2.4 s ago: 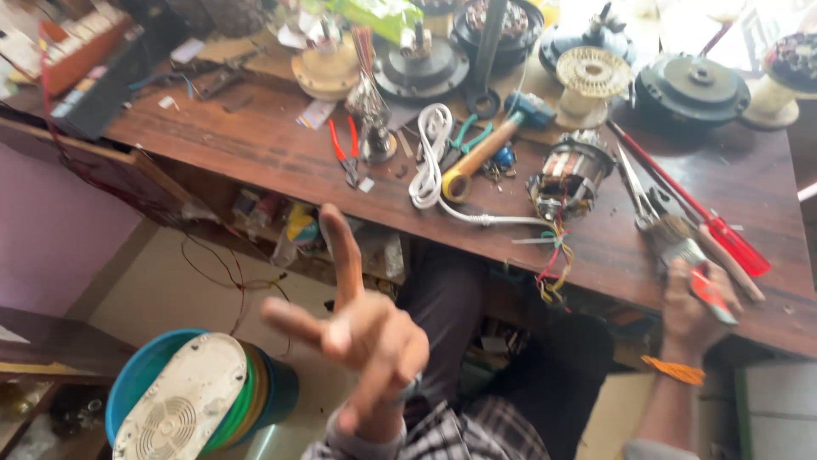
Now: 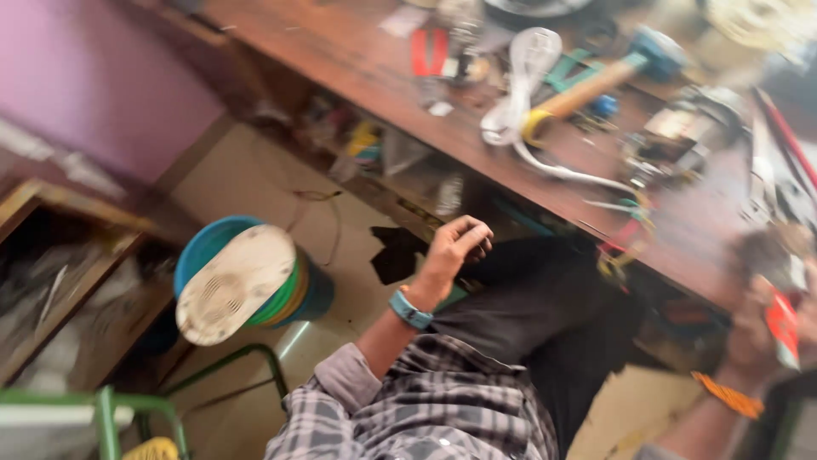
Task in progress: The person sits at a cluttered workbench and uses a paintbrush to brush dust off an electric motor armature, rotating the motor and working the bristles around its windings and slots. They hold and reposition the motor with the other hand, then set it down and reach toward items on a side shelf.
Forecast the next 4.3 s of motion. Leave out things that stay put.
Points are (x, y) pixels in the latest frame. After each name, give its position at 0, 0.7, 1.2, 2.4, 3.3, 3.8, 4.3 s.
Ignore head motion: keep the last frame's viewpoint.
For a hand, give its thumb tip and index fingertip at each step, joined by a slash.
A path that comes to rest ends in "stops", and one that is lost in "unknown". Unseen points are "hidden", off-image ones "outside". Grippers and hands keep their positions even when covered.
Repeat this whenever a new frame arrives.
paintbrush with orange-red handle: hidden (767, 295) (788, 304) (763, 299) (767, 290) (734, 299) (647, 348)
electric motor with copper windings: (683, 134) (683, 134) (683, 134) (683, 134) (683, 134) (674, 136) (664, 171)
small rotary switch with coloured wires: (615, 275) (615, 275) (615, 275) (615, 275) (615, 275) (615, 275) (568, 254)
left hand: (481, 227)/(487, 236) (611, 332)/(614, 331) (571, 294)/(575, 302) (517, 155)/(516, 145) (564, 163)/(569, 158) (699, 181)/(702, 89) (631, 202)/(722, 138)

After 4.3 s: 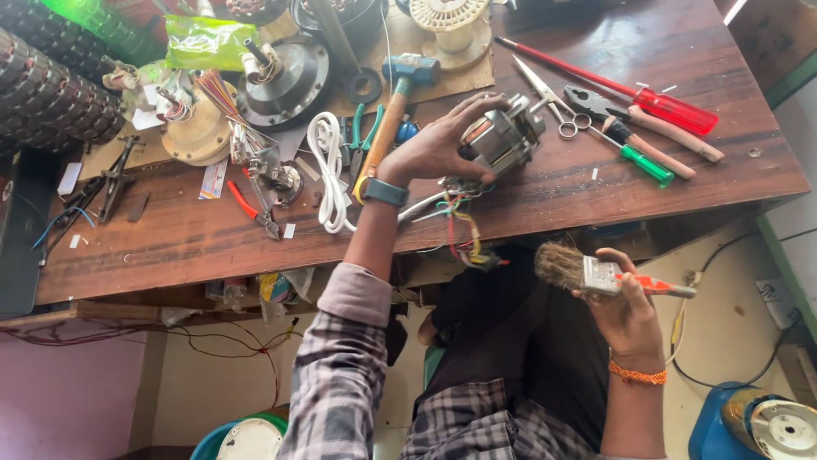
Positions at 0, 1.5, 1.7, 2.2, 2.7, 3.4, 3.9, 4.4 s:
paintbrush with orange-red handle: (610, 277) (571, 226) (531, 267) (566, 181) (775, 95) (581, 268) (696, 63) (595, 99)
electric motor with copper windings: (495, 143) (489, 149) (491, 151) (486, 150) (496, 159) (496, 160) (495, 160) (494, 173)
small rotary switch with coloured wires: (485, 259) (459, 265) stops
left hand: (494, 184)/(510, 92) (474, 202)/(470, 121) (473, 212)/(467, 123) (495, 198)/(466, 125) (486, 204)/(490, 122) (486, 206)/(489, 125) (480, 208)/(486, 128) (475, 216)/(488, 143)
right hand: (631, 274)/(602, 250) (538, 218)/(543, 201) (518, 251)/(512, 233) (568, 182)/(563, 166) (812, 62)/(777, 65) (568, 262)/(562, 239) (722, 38)/(677, 32) (551, 182)/(551, 163)

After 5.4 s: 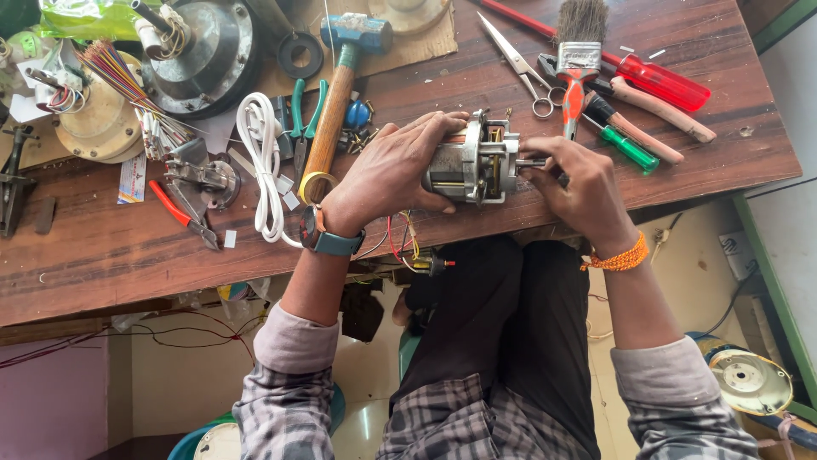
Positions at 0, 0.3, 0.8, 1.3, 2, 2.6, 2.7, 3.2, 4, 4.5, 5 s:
electric motor with copper windings: (467, 160) (466, 161) (468, 162) (492, 154) (474, 162) (465, 160) (467, 158) (470, 158) (478, 155) (484, 150) (484, 150)
left hand: (447, 214)/(459, 131) (449, 215)/(460, 132) (448, 211)/(465, 130) (463, 198)/(470, 122) (446, 207)/(461, 131) (446, 207)/(460, 129) (448, 206)/(458, 129) (450, 207)/(457, 131) (459, 207)/(464, 118) (319, 273)/(299, 252) (398, 332)/(397, 322)
right hand: (526, 173)/(533, 153) (527, 163)/(537, 161) (529, 164)/(536, 164) (552, 148)/(548, 157) (534, 171)/(539, 161) (530, 168)/(536, 159) (531, 159)/(537, 157) (530, 156)/(535, 159) (545, 156)/(548, 172) (580, 140)/(576, 163) (599, 251)/(587, 266)

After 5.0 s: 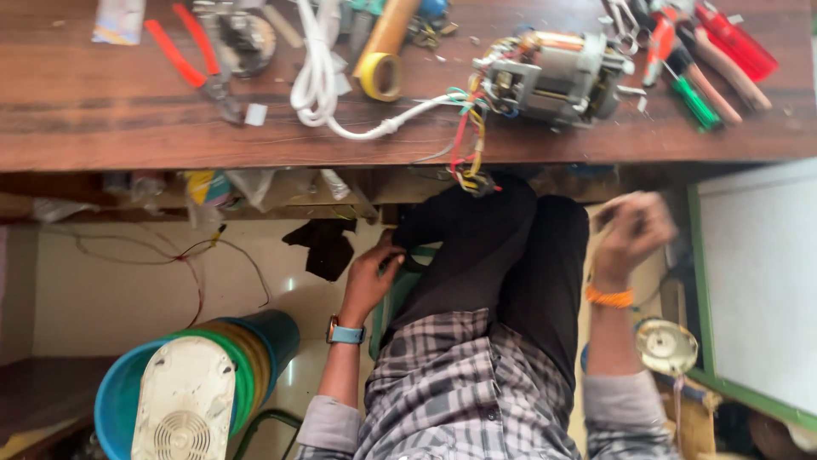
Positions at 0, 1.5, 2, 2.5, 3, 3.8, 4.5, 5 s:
electric motor with copper windings: (555, 77) (555, 66) (562, 59) (562, 59) (562, 59) (562, 58) (552, 56) (545, 45)
left hand: (401, 259)/(401, 251) (550, 122)/(543, 19) (468, 81)/(459, 61) (486, 95)/(481, 84) (499, 95)/(499, 76) (553, 124)/(546, 23) (570, 75)/(537, 44) (522, 91)/outside
right hand: (641, 195)/(616, 212) (545, 250)/(530, 261) (539, 251)/(528, 262) (528, 254)/(524, 265) (524, 254)/(521, 264) (520, 247)/(515, 257) stops

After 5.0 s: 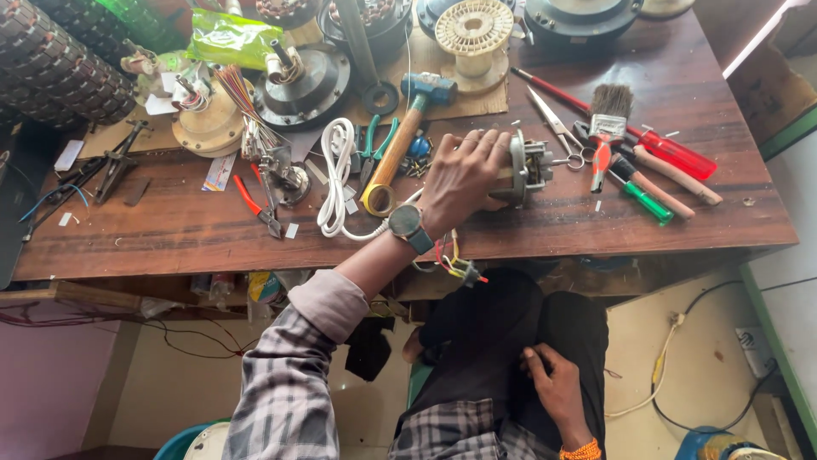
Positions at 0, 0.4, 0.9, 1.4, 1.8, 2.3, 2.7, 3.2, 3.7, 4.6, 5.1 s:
electric motor with copper windings: (504, 170) (516, 179) (507, 162) (519, 158) (528, 166) (539, 200) (534, 203) (519, 213) (516, 182) (514, 167) (514, 167)
small rotary switch with coloured wires: (467, 272) (459, 259) (462, 257) (435, 259) (407, 265) (387, 285) (387, 285) (387, 285) (387, 285) (418, 275) (391, 239)
left hand: (498, 204)/(504, 129) (507, 210)/(513, 144) (461, 290)/(480, 257) (454, 277)/(449, 258) (419, 283)/(418, 252) (421, 193)/(415, 183) (428, 202)/(426, 207) (415, 169)/(410, 169) (402, 179)/(403, 174) (432, 276)/(410, 260) (398, 252)/(386, 223)
right hand: (523, 344)/(520, 352) (527, 345)/(524, 352) (597, 298)/(591, 311) (489, 173)/(480, 126) (529, 194)/(491, 130) (532, 246)/(509, 193) (558, 235)/(504, 170) (538, 256)/(482, 178) (541, 214)/(482, 159) (489, 247)/(491, 240) (513, 308)/(511, 305)

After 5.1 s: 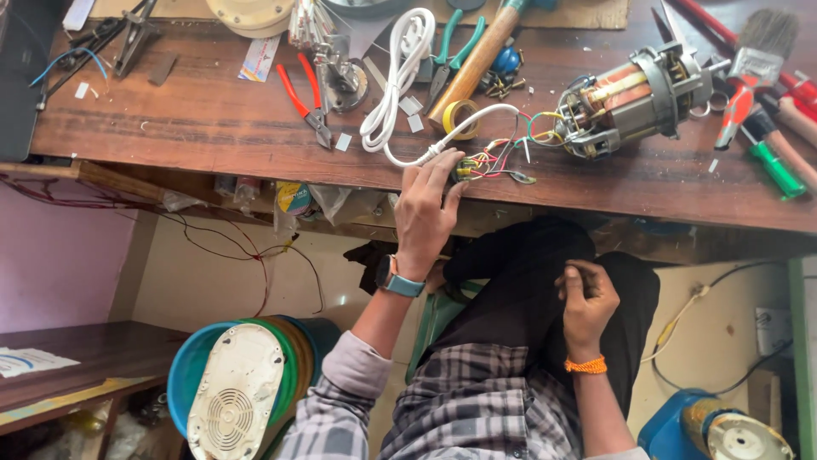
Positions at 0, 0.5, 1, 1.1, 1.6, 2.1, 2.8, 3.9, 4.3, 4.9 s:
small rotary switch with coloured wires: (462, 169) (458, 159) (453, 151) (453, 151) (453, 151) (453, 151) (453, 151) (453, 151) hidden hidden
red and black test lead wires: (260, 256) (260, 256) (260, 256) (260, 256) (260, 256) (260, 256) (260, 256) (260, 256) (260, 256) (71, 150)
left hand: (464, 185)/(459, 149) (461, 176)/(446, 138) (389, 186)/(322, 159) (356, 201)/(295, 184) (327, 228)/(273, 219) (395, 243)/(358, 211) (295, 288)/(302, 284) (159, 287)/(167, 281) outside/(5, 220) outside
right hand: (569, 261)/(567, 258) (588, 247)/(582, 243) (582, 261)/(576, 253) (578, 265)/(573, 258) (568, 290)/(558, 282) (586, 294)/(574, 284) (506, 319)/(505, 305) (496, 207)/(497, 201) (372, 150)/(361, 141) (346, 143)/(347, 143)

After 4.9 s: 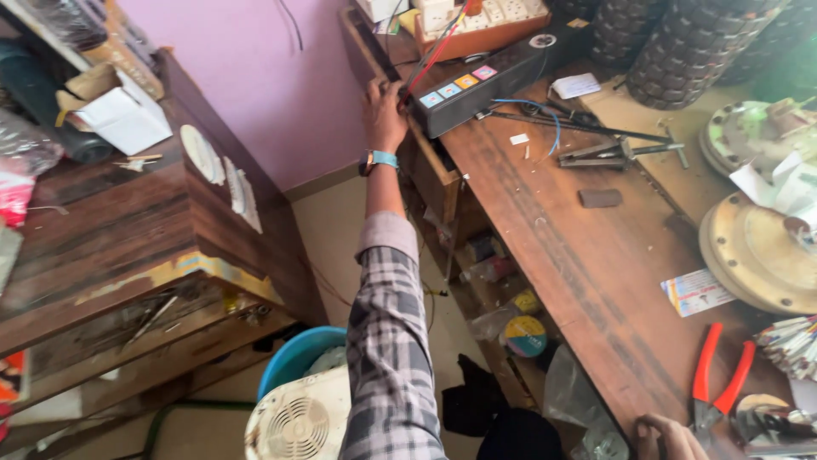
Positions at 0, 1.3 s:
red and black test lead wires: (406, 102) (425, 234)
left hand: (410, 88)/(407, 52) (494, 312)/(483, 304)

